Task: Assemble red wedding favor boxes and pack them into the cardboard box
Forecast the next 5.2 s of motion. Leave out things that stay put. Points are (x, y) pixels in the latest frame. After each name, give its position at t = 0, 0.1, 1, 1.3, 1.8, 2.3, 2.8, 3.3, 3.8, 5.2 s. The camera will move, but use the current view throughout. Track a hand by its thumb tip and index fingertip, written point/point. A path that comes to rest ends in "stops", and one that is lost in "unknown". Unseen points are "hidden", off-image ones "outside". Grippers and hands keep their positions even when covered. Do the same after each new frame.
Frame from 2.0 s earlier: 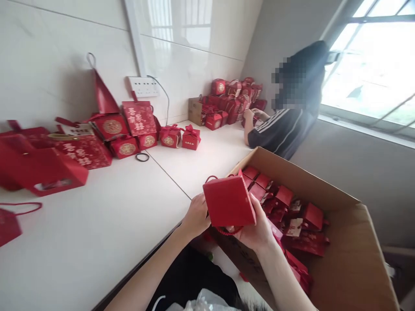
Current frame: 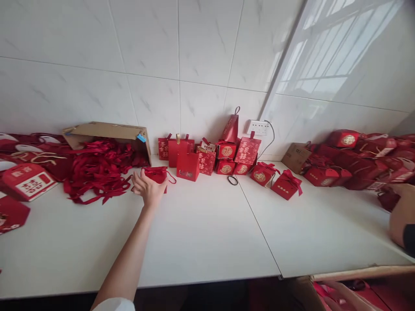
red favor box with ribbon bow and cord handle: (156, 178) (152, 179) (217, 215) (218, 220) (219, 222) (233, 216) outside hidden hidden hidden
left hand: (168, 177)/(148, 169) (163, 180)/(140, 173) (211, 199)/(204, 206) (207, 204)/(201, 215) (206, 208)/(201, 220) (240, 246)/(238, 254) (313, 293)/(321, 296) outside outside (216, 182)/(215, 171)

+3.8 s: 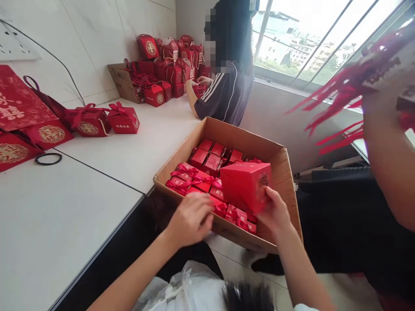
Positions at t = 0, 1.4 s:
left hand: (210, 216)/(215, 214) outside
right hand: (263, 186)/(256, 184) (158, 193)/(155, 194)

